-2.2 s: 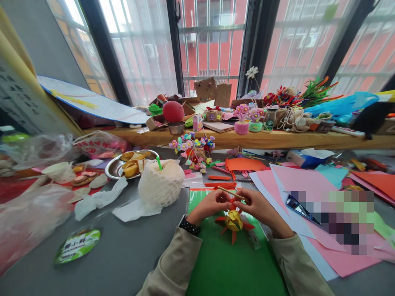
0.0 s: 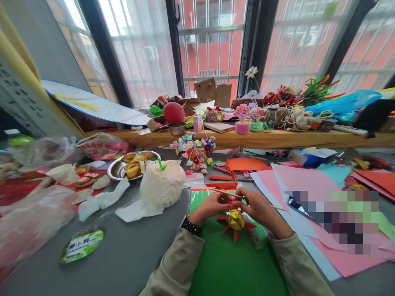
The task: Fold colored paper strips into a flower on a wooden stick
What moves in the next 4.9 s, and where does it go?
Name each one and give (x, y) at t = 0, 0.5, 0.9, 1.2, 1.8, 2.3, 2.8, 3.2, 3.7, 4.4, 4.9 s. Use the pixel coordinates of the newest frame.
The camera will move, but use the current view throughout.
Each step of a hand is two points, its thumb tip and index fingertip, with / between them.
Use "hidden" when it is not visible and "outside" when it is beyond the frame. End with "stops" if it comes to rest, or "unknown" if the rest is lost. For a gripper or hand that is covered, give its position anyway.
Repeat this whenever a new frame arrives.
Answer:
yellow and red paper flower: (235, 220) (236, 219) (236, 216) (234, 211) (233, 198) stops
thin wooden stick: (242, 197) (242, 196) (241, 196) (243, 194) (251, 188) (247, 188) (248, 188) (248, 191) stops
left hand: (237, 207)/(235, 203) (237, 207)/(232, 206) (237, 205)/(231, 204) (235, 200)/(232, 199) (236, 203)/(230, 187) (238, 202)/(230, 187) (239, 206)/(231, 186) stops
right hand: (235, 202)/(237, 202) (236, 202)/(238, 201) (236, 201)/(234, 200) (236, 195)/(237, 195) (241, 190)/(241, 188) (242, 189)/(242, 188) (241, 191)/(239, 190) (240, 192)/(238, 189) (240, 191)/(238, 189) (241, 193)/(237, 189) (240, 194)/(237, 190)

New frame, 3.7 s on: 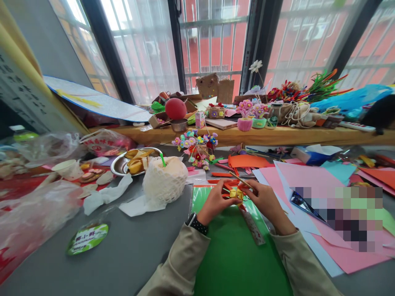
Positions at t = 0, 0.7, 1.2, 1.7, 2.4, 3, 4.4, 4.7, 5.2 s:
yellow and red paper flower: (236, 193) (235, 193) (235, 194) (234, 196) (232, 202) (231, 202) (238, 191) stops
thin wooden stick: (250, 187) (249, 187) (248, 188) (247, 189) (244, 195) (243, 194) (252, 186) stops
left hand: (242, 203)/(234, 182) (241, 201)/(233, 182) (241, 203)/(235, 183) (232, 187)/(231, 184) (228, 192)/(232, 191) (227, 192)/(230, 192) (240, 194)/(237, 186) stops
right hand: (243, 187)/(240, 186) (243, 189)/(239, 186) (242, 190)/(239, 187) (241, 188)/(236, 185) (239, 195)/(234, 191) (237, 194)/(233, 192) (245, 186)/(243, 186) (245, 186)/(239, 183) (244, 187)/(240, 184)

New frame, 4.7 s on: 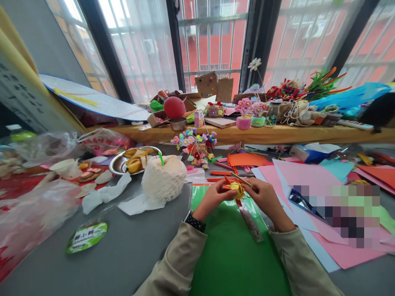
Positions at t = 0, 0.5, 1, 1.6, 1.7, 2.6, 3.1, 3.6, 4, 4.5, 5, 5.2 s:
yellow and red paper flower: (236, 189) (235, 189) (236, 191) (234, 187) (233, 184) (231, 183) (231, 183) (234, 188) (232, 182) (230, 182) (230, 184) (230, 187)
thin wooden stick: (251, 186) (249, 186) (249, 187) (248, 190) (248, 191) (251, 184) (253, 185) (261, 180) (255, 182) (253, 185) (250, 187) (250, 188)
left hand: (238, 193)/(236, 184) (237, 193)/(236, 185) (238, 193)/(237, 185) (237, 192)/(233, 184) (235, 188)/(231, 181) (231, 184)/(230, 178) (231, 185)/(230, 178) (232, 185)/(238, 186) (230, 184)/(226, 170) (234, 191)/(231, 175) (236, 195)/(233, 177) (236, 196)/(234, 180)
right hand: (243, 185)/(237, 181) (242, 186)/(238, 182) (243, 186)/(239, 184) (243, 187)/(238, 182) (244, 189)/(236, 178) (250, 189)/(236, 175) (249, 188)/(237, 180) (246, 186)/(242, 177) (242, 187)/(242, 187) (239, 190)/(239, 186) (238, 190)/(238, 188) (238, 191)/(238, 190)

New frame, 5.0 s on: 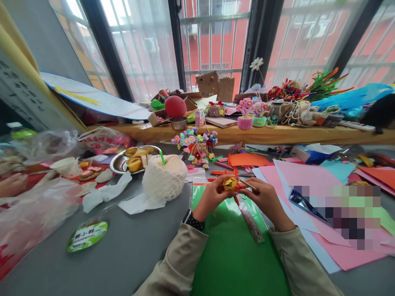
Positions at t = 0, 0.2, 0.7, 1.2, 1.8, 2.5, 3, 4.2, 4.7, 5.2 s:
thin wooden stick: (251, 187) (250, 189) (249, 189) (246, 191) (245, 189) (245, 190) (242, 190) (244, 193) (245, 193) (251, 195)
left hand: (237, 195)/(234, 177) (237, 196)/(234, 180) (238, 199)/(236, 184) (236, 202)/(237, 185) (237, 192)/(231, 170) (235, 190)/(231, 175) (238, 193)/(234, 176) (238, 195)/(236, 178) (238, 192)/(235, 181) (233, 192)/(235, 191)

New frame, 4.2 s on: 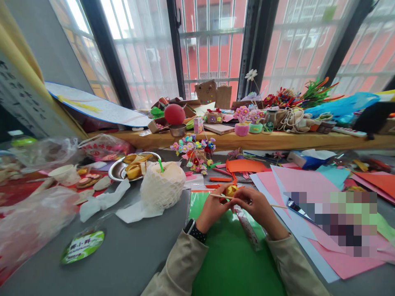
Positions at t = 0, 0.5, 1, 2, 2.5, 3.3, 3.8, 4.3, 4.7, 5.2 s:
thin wooden stick: (242, 200) (243, 199) (249, 201) (248, 200) (249, 203) (249, 202) (239, 205) (232, 209) (232, 201) (232, 201)
left hand: (236, 202)/(234, 184) (236, 199)/(233, 187) (232, 198)/(233, 198) (229, 200)/(233, 200) (228, 200)/(232, 199) (232, 203)/(235, 200) (209, 179)/(212, 176) (223, 195)/(232, 184) (221, 193)/(230, 184) (221, 187)/(233, 184)
right hand: (232, 199)/(234, 200) (232, 195)/(234, 201) (233, 196)/(235, 200) (231, 200)/(234, 202) (232, 196)/(239, 194) (234, 199)/(242, 205) (231, 205)/(236, 209) (231, 209)/(238, 214) (231, 201)/(238, 206) (230, 201)/(237, 204)

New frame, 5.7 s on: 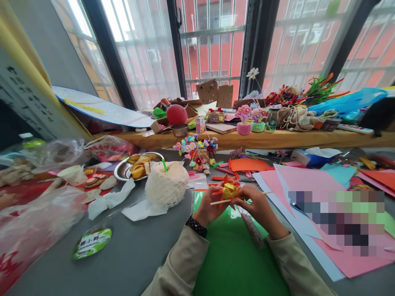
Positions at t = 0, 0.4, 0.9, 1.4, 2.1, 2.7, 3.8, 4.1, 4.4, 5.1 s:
yellow and red paper flower: (230, 191) (230, 192) (230, 191) (229, 189) (232, 192) (232, 192) (232, 194) (233, 196) (233, 196) (229, 182)
thin wooden stick: (236, 199) (235, 200) (235, 199) (242, 193) (241, 196) (244, 193) (247, 193) (247, 194) (246, 194) (251, 189)
left hand: (223, 189)/(232, 179) (223, 191)/(231, 178) (223, 191)/(232, 179) (215, 179)/(230, 176) (237, 198)/(240, 188) (234, 200)/(232, 185) (233, 201)/(229, 190) (234, 207)/(235, 191) (234, 207)/(232, 194) (218, 178)/(228, 188)
right hand: (232, 201)/(238, 202) (232, 201)/(238, 206) (231, 201)/(237, 205) (232, 200)/(238, 196) (234, 199)/(233, 183) (235, 199)/(234, 184) (237, 201)/(233, 189) (237, 204)/(234, 191) (236, 204)/(233, 192) (244, 191)/(242, 189)

